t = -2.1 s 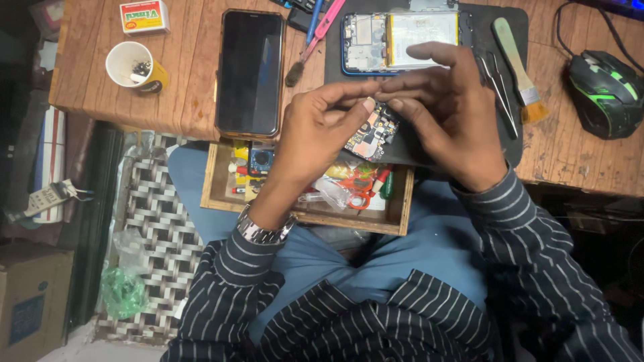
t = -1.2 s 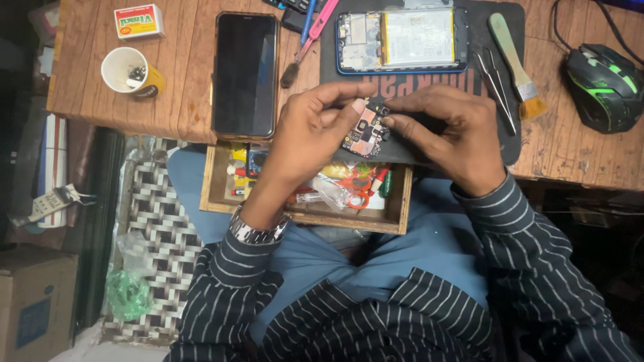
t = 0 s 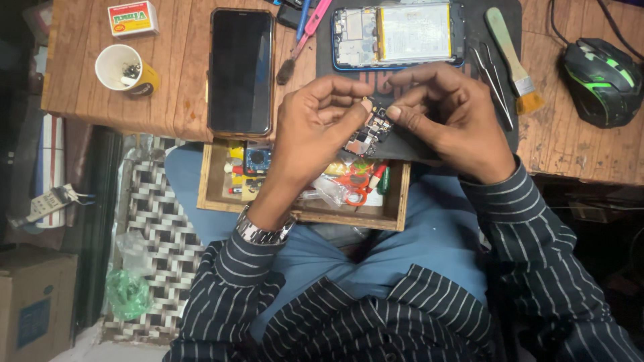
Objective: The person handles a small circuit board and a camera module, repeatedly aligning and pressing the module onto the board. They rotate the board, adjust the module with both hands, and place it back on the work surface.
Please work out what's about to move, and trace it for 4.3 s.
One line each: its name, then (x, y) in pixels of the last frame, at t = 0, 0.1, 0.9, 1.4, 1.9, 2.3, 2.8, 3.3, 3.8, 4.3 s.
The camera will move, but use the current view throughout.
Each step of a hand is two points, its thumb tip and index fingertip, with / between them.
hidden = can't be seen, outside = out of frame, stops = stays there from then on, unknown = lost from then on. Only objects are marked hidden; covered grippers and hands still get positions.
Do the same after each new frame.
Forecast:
black multi-lens camera module: (381, 111) (381, 111) (378, 103) (368, 101) (372, 104) hidden hidden hidden hidden (374, 106)
tiny camera with orange flex cable: hidden hidden (426, 110) (426, 110) (424, 108) (376, 105) (368, 111) (362, 112) (361, 110) hidden
left hand: (364, 109)/(368, 90) (365, 108)/(368, 90) (359, 98)/(359, 77) (348, 101)/(345, 84) (350, 103)/(346, 90) (359, 108)/(357, 92) (363, 113)/(357, 103) (357, 120)/(353, 113) stops
right hand: (395, 115)/(394, 81) (394, 114)/(395, 82) (438, 70)/(438, 63) (456, 95)/(453, 81) (431, 114)/(431, 105) (397, 110)/(391, 97) (385, 109)/(377, 100) (370, 107)/(361, 73) (367, 107)/(355, 68) (394, 110)/(390, 99)

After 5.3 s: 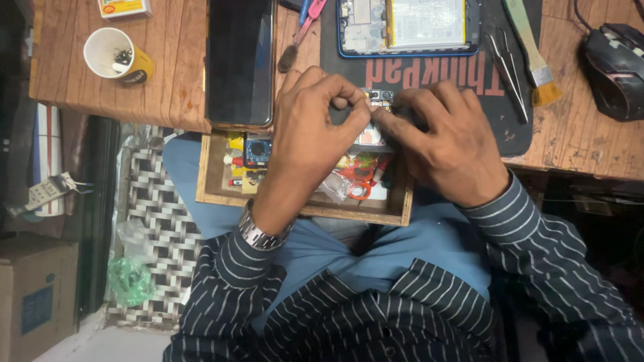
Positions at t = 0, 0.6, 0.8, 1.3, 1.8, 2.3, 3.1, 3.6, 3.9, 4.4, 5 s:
left hand: (364, 104)/(356, 101) (358, 103)/(361, 83) (363, 100)/(364, 83) stops
right hand: (399, 133)/(375, 110) (392, 132)/(373, 107) (399, 134)/(375, 106) (409, 130)/(389, 107) (409, 132)/(386, 106) (401, 129)/(375, 107) (404, 131)/(388, 106) (406, 135)/(384, 108) (402, 133)/(384, 104) (396, 134)/(379, 102) (407, 133)/(384, 107)

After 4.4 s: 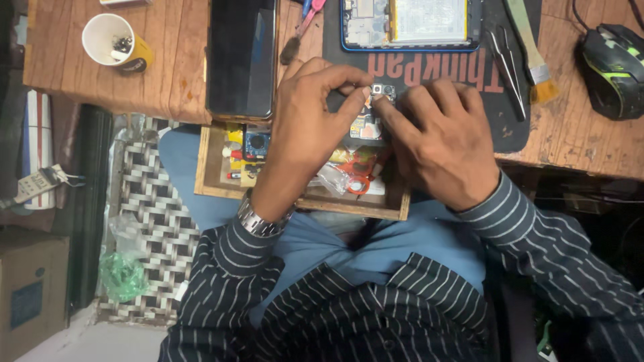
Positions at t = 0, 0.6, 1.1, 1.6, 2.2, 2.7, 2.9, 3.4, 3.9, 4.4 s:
right hand: (395, 130)/(379, 97) (405, 129)/(383, 103) (409, 115)/(404, 95) (400, 128)/(389, 102) (394, 125)/(386, 105) (397, 130)/(379, 104) (397, 132)/(376, 106) (394, 130)/(381, 106) (396, 132)/(379, 109) (387, 139)/(370, 104)

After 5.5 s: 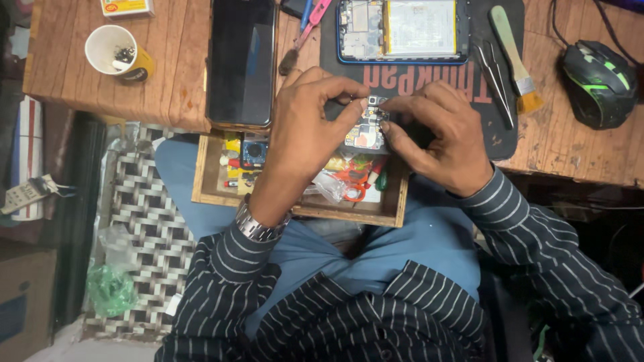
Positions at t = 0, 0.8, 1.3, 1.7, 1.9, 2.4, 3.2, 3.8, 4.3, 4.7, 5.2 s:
left hand: (360, 102)/(361, 91) (361, 105)/(361, 91) (349, 91)/(357, 77) (362, 104)/(364, 91) (363, 102)/(365, 90) (348, 91)/(344, 81) (351, 105)/(345, 93) (356, 105)/(350, 93) (358, 107)/(353, 95) (353, 107)/(351, 97) (351, 107)/(348, 97)
right hand: (388, 129)/(388, 107) (386, 142)/(371, 118) (387, 142)/(373, 117) (388, 139)/(373, 117) (401, 123)/(384, 104) (379, 113)/(378, 90) (386, 99)/(387, 84) (399, 110)/(395, 97) (393, 109)/(393, 94) (393, 114)/(389, 101) (401, 132)/(382, 102)

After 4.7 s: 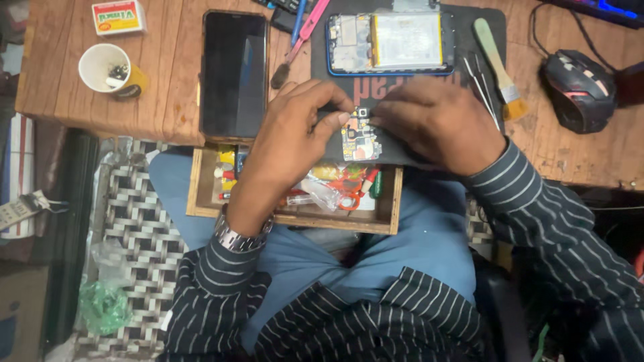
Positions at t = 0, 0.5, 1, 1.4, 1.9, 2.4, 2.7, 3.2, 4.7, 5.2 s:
black multi-lens camera module: (363, 113) (362, 113) (363, 113) (364, 111) (364, 112) (364, 113) (365, 113) (368, 114) (400, 103) (405, 98)
right hand: (385, 123)/(380, 111) (393, 141)/(373, 111) (395, 137)/(373, 110) (391, 135)/(376, 110) (384, 125)/(378, 109) (376, 127)/(373, 113) (385, 137)/(369, 111) (387, 119)/(379, 100) (406, 105)/(406, 98) (387, 142)/(374, 125)

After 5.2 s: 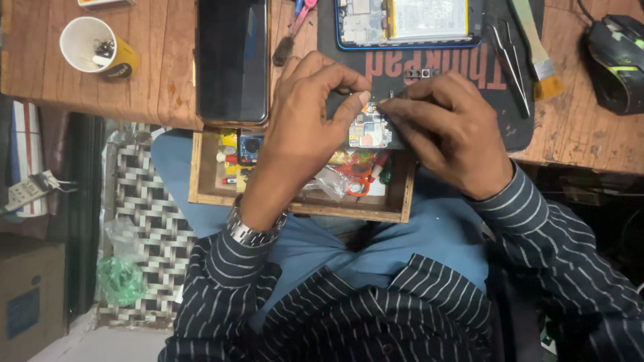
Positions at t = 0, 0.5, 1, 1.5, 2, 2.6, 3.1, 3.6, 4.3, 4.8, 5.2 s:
small phone circuit board: (370, 123) (371, 122) (369, 120) (372, 122) (371, 123) (367, 128) (370, 128) (371, 127) (376, 124) (381, 136) (378, 139)
left hand: (362, 96)/(360, 88) (363, 94)/(362, 87) (352, 88)/(360, 75) (368, 98)/(362, 85) (367, 98)/(361, 88) (360, 104)/(357, 93) (366, 101)/(360, 92) (365, 99)/(364, 90) (373, 99)/(368, 85) (378, 104)/(372, 98) (377, 109)/(373, 102)
right hand: (399, 123)/(386, 104) (403, 133)/(375, 109) (404, 142)/(376, 108) (395, 121)/(392, 100) (394, 125)/(394, 108) (394, 137)/(382, 115) (396, 140)/(372, 117) (407, 166)/(377, 112) (402, 128)/(396, 104) (415, 141)/(405, 116) (414, 155)/(397, 123)

